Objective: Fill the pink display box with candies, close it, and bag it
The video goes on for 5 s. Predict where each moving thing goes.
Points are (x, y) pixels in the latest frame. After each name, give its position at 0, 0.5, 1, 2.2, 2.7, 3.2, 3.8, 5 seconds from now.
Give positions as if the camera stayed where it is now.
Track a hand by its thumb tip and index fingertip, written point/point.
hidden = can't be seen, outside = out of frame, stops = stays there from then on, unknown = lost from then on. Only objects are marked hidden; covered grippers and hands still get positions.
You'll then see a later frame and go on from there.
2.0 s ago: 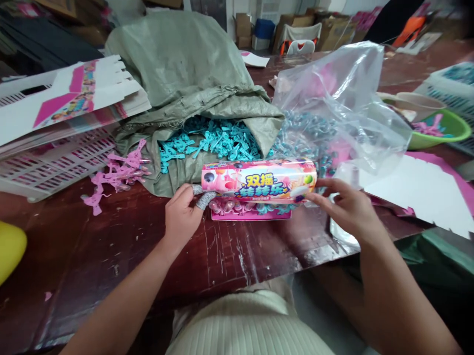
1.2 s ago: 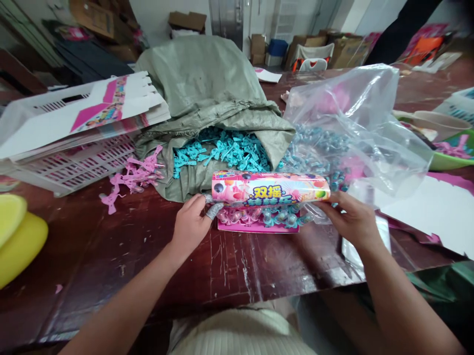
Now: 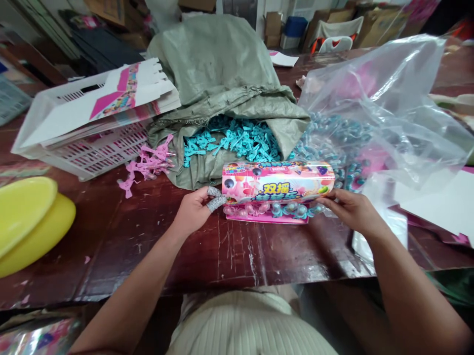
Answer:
pink candy display box: (276, 191) (274, 192) (273, 194) (269, 199) (265, 199) (257, 198) (266, 199) hidden
clear plastic packaging bag: hidden hidden hidden hidden hidden (383, 224) (392, 221) hidden
left hand: (225, 200)/(223, 200) (227, 203)/(226, 202) (224, 207)/(223, 208) (207, 199)/(206, 186) (244, 199)/(260, 186) (240, 197)/(250, 188) (241, 189)/(258, 174) unknown
right hand: (319, 202)/(317, 200) (322, 207)/(322, 206) (323, 208)/(320, 208) (338, 202)/(334, 182) (281, 192)/(278, 171) (412, 207)/(412, 201) (403, 200)/(398, 209) unknown

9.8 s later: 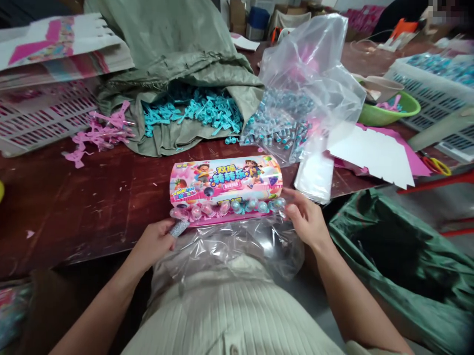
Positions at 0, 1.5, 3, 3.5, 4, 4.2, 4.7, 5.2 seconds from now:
pink candy display box: (226, 190) (226, 190) (220, 205) (216, 209) (217, 159) (223, 164) (221, 164) (220, 167)
clear plastic packaging bag: (230, 251) (231, 270) (220, 245) (210, 206) (200, 133) (210, 147) (181, 148) (184, 154)
left hand: (179, 236)/(179, 239) (179, 270)/(189, 257) unknown
right hand: (282, 204)/(276, 198) (281, 241)/(273, 217) (271, 170)/(265, 176) (258, 144)/(259, 156) (304, 100)/(304, 117) (286, 109)/(290, 123) (164, 120)/(168, 130) (141, 141)/(169, 152)

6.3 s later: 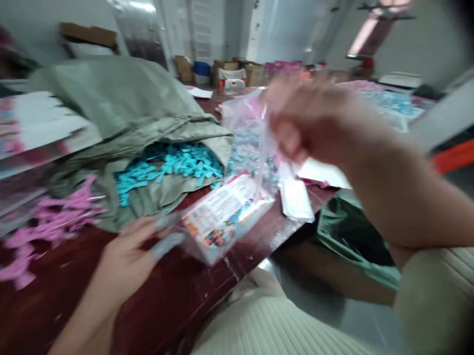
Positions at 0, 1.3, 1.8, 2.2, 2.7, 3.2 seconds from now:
pink candy display box: (228, 215) (228, 209) (227, 208) (233, 219) (230, 203) (220, 211)
clear plastic packaging bag: (224, 218) (224, 212) (226, 210) (232, 221) (231, 204) (218, 216)

